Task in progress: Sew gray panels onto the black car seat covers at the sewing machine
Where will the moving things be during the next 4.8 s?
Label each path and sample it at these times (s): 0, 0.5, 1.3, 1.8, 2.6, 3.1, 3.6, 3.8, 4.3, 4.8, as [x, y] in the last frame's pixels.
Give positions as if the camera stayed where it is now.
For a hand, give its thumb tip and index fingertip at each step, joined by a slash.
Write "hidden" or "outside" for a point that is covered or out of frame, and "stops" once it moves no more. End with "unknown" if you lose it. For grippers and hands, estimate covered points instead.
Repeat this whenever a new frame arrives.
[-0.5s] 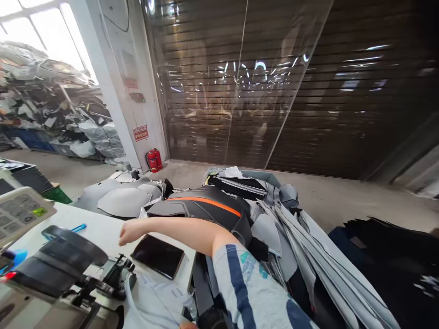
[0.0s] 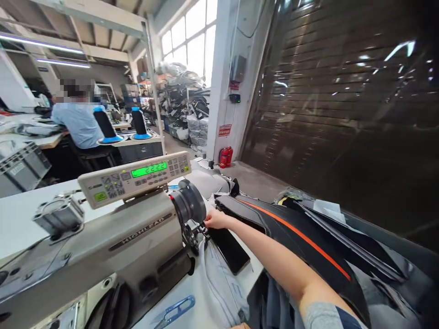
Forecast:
blue thread snips: [174, 312] [174, 312] [217, 239] [214, 226] [214, 218] [210, 224] [208, 232] [213, 229] [177, 327] [177, 311]

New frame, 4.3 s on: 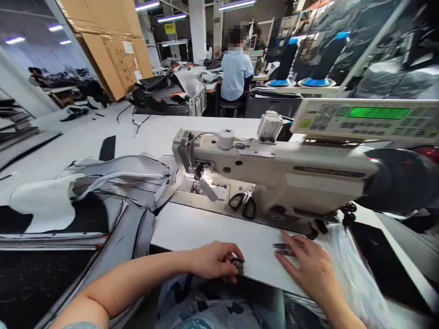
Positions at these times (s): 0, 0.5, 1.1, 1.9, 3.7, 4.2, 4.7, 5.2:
blue thread snips: [286, 249] [290, 242] [290, 242] [290, 242] hidden [206, 197] [205, 197] [236, 211]
metal bobbin with black thread: [237, 265] [201, 213] [198, 200] [196, 187] stops
left hand: [236, 273]/[245, 262] [201, 219]/[201, 214] [187, 192]/[184, 195] [190, 194]/[199, 190] [181, 191]/[178, 195] [188, 189]/[182, 194] [190, 181]/[189, 187] [188, 179]/[188, 184]
right hand: [280, 253]/[279, 235] [202, 217]/[202, 208] [175, 227]/[182, 225] [200, 186]/[202, 186] [198, 206]/[198, 199] [207, 198]/[204, 193] [207, 200]/[203, 196] [229, 205]/[230, 199]

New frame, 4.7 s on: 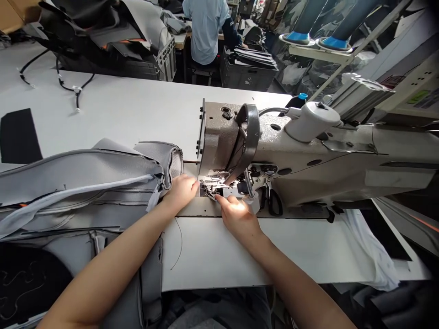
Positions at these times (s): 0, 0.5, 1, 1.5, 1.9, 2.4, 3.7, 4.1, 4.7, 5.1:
blue thread snips: [216, 198] [256, 209] [246, 196] [246, 195] [246, 194] hidden [195, 189] [291, 236] [316, 242] [316, 242]
gray and black car seat cover: [89, 206] [89, 206] [89, 206] [89, 206] [89, 206] [89, 206] [89, 206] [89, 206] [89, 206] [75, 227]
left hand: [195, 183]/[193, 191] [190, 180]/[190, 185] [191, 179]/[190, 184] [191, 179]/[190, 184] [191, 179]/[190, 185] [192, 179]/[190, 185] [189, 178]/[189, 183] [214, 241]/[207, 242] outside/[165, 318] [177, 189]/[170, 161]
right hand: [225, 205]/[217, 199] [257, 208]/[250, 197] [248, 207]/[244, 195] [247, 204]/[241, 195] [245, 202]/[241, 193] unknown

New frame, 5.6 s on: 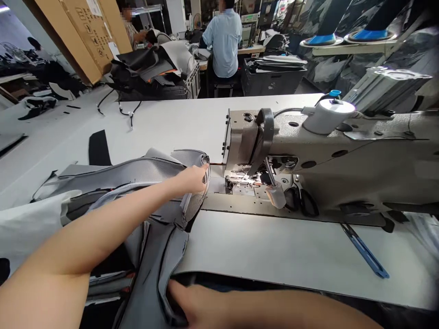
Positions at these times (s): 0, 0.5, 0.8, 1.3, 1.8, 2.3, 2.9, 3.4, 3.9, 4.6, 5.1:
gray and black car seat cover: [134, 215] [139, 203] [142, 196] [145, 201] [159, 215] [157, 215] [153, 215] [156, 210] [154, 210] [152, 206] [158, 204]
left hand: [201, 186]/[206, 166] [188, 176]/[203, 165] [189, 176]/[203, 165] [201, 173]/[202, 167] [220, 179]/[218, 178] [220, 178]/[219, 177] [219, 204]/[223, 199] [227, 195]/[223, 199] [224, 233]/[222, 206] [221, 214]/[226, 208] [223, 214]/[225, 190]

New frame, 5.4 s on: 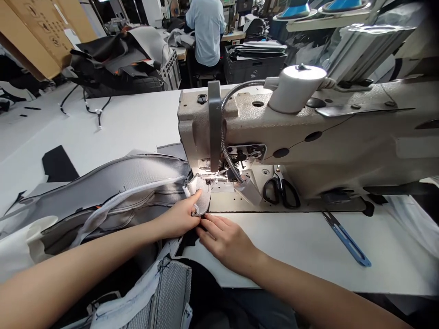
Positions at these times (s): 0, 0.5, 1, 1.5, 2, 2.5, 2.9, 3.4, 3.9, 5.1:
gray and black car seat cover: [127, 218] [128, 213] [130, 212] [130, 210] [132, 209] [133, 207] [137, 204] [129, 207] stops
left hand: [199, 219]/[201, 190] [201, 212]/[203, 186] [199, 207]/[207, 196] [200, 203]/[208, 195] [199, 204]/[210, 192] [201, 203]/[211, 192] [203, 202]/[212, 193] [212, 206]/[204, 198] [201, 198]/[197, 204] [197, 206]/[209, 194]
right hand: [204, 234]/[199, 229] [211, 221]/[206, 220] [207, 224]/[200, 219] [208, 220]/[202, 217] [207, 220]/[202, 218] [218, 212]/[210, 212] [236, 181]/[243, 182] [237, 182]/[242, 182] [242, 184]/[240, 180] [208, 218]/[205, 220]

